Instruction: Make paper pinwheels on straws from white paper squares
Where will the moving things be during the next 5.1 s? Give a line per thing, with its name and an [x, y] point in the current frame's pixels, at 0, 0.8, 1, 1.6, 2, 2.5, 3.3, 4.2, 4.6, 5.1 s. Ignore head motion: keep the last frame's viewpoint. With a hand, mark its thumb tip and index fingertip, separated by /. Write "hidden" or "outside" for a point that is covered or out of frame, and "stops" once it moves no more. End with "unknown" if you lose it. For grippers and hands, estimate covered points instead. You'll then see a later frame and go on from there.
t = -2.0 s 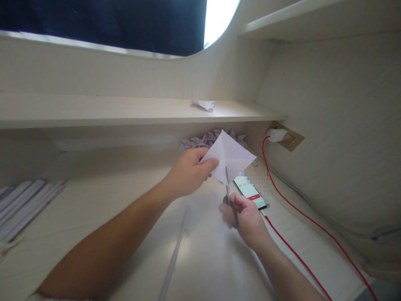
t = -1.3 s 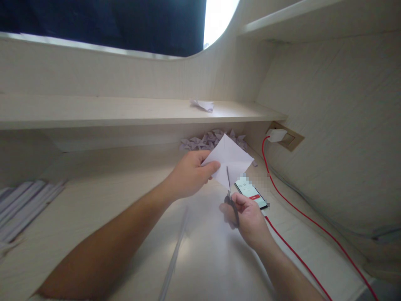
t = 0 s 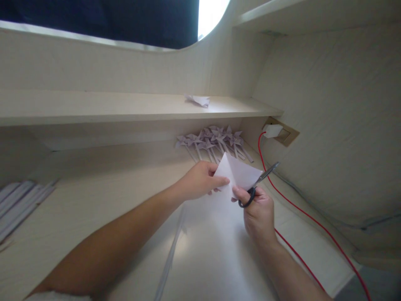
white paper square: [236, 176] [211, 152] [212, 154] [213, 154] [211, 154] [216, 159] [207, 150] [209, 176] [207, 174] [211, 184]
black-handled scissors: [256, 185] [221, 199] [220, 198] [220, 199] [220, 199] [223, 200] [219, 200] [215, 211] [218, 212] [218, 219]
left hand: [230, 182]/[227, 186] [204, 157]/[205, 163] [205, 159]/[207, 164] [206, 159]/[208, 164] [206, 159]/[206, 164] [210, 163]/[209, 168] [202, 156]/[203, 159] [203, 179]/[204, 180] [201, 178]/[202, 179] [205, 186]/[205, 187]
right hand: [233, 186]/[236, 185] [208, 208]/[214, 207] [207, 209]/[216, 210] [207, 209]/[219, 213] [209, 208]/[222, 215] [211, 206]/[222, 213] [213, 214]/[224, 214] [226, 218]/[227, 217] [226, 222]/[227, 222] [235, 191]/[236, 189]

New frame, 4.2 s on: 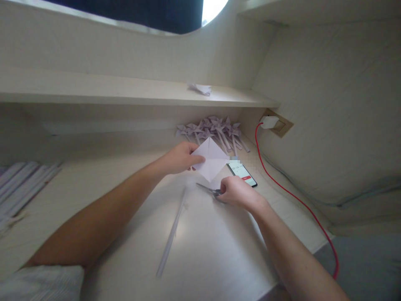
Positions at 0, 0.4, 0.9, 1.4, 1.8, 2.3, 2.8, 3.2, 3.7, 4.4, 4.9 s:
white paper square: [210, 159] [208, 156] [212, 163] [211, 120] [201, 113] [198, 113] [199, 119] [202, 119] [202, 120] stops
left hand: [204, 161]/[205, 163] [203, 159]/[203, 160] [207, 164]/[207, 166] [213, 131]/[209, 132] [207, 120]/[204, 115] [206, 119]/[203, 121] [208, 123]/[206, 125] [209, 125]/[206, 124] [208, 124]/[206, 120] [211, 124]/[209, 119] [213, 124]/[211, 118]
right hand: [223, 198]/[224, 198] [223, 202]/[224, 201] [234, 168]/[234, 168] [222, 139]/[228, 141] [217, 133]/[221, 136] [226, 148]/[221, 141] [223, 147]/[220, 144] [223, 146]/[222, 144] [225, 144]/[223, 142] [225, 144]/[223, 142] [225, 140]/[232, 133]

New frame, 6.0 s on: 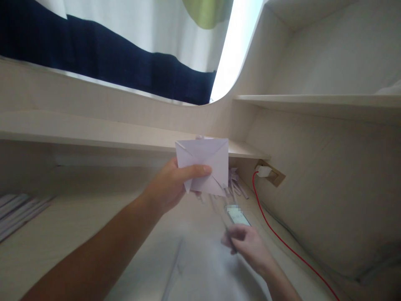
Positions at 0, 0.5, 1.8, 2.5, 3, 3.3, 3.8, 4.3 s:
white paper square: [204, 166] [216, 178] [218, 182] [224, 224] [231, 206] [231, 204] [231, 203] [232, 207]
black-handled scissors: [228, 232] [240, 236] [239, 237] [260, 223] [259, 222] [261, 224] [266, 239] [271, 236]
left hand: [215, 169]/[214, 165] [227, 183]/[223, 180] [227, 187]/[222, 186] [218, 228]/[218, 236] [234, 200]/[226, 183] [240, 208]/[234, 207] [235, 206]/[231, 205] [235, 213]/[234, 209]
right hand: [224, 241]/[225, 242] [228, 249]/[235, 248] [227, 250]/[239, 254] [241, 228]/[242, 227] [239, 224]/[243, 227] [240, 224]/[243, 229] [240, 234]/[246, 232] [241, 235]/[248, 234]

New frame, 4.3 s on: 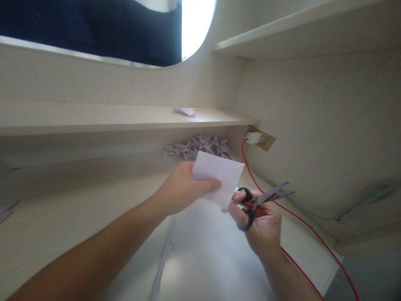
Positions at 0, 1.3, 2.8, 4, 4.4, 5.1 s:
white paper square: [216, 179] [210, 176] [200, 163] [189, 154] stops
black-handled scissors: [258, 201] [209, 228] [205, 226] [225, 203] stops
left hand: [219, 184]/[219, 181] [217, 180]/[217, 173] [208, 168]/[208, 161] [199, 156]/[197, 146] stops
right hand: [227, 206]/[235, 203] [228, 205]/[228, 199] [220, 236]/[221, 239] [213, 221]/[223, 213] [213, 218]/[223, 213] [212, 217]/[224, 214]

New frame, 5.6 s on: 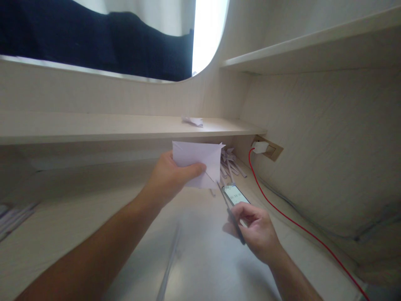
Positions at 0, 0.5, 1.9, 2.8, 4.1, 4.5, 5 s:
white paper square: [197, 165] [196, 164] [225, 188] [219, 184] [225, 187] stops
black-handled scissors: [230, 212] [230, 212] [214, 237] stops
left hand: [208, 166]/[205, 157] [206, 164]/[202, 155] [226, 189]/[223, 192] [219, 184]/[216, 188] [227, 193]/[222, 195] [227, 195]/[223, 197] [227, 196]/[222, 198]
right hand: [220, 227]/[232, 226] [218, 226]/[232, 226] [228, 200]/[225, 205] [230, 214]/[228, 210] [233, 214]/[231, 212] [232, 214]/[231, 214] [232, 209]/[234, 210]

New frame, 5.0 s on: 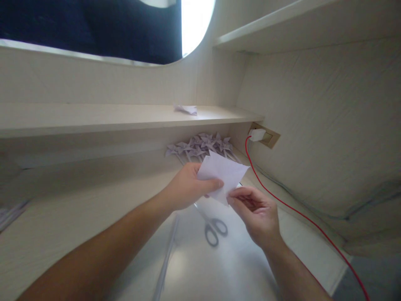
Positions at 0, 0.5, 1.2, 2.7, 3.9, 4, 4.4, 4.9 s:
white paper square: [222, 177] [217, 179] [215, 181] [190, 154] [185, 151] [186, 152] [190, 155] [191, 157]
black-handled scissors: [211, 225] [211, 225] [211, 225] [203, 217] [225, 194] [224, 196] [227, 203] [222, 207]
left hand: [223, 185]/[218, 187] [221, 184]/[219, 183] [217, 184]/[219, 181] [198, 156]/[196, 152] [193, 152]/[193, 145] [194, 152]/[193, 146] [197, 156]/[198, 149] [198, 158]/[197, 154]
right hand: [228, 198]/[230, 198] [227, 197]/[232, 199] [225, 196]/[233, 191] [207, 216]/[207, 218] [211, 205]/[216, 203] [211, 205]/[214, 201] [214, 214]/[222, 211] [211, 219]/[225, 217]

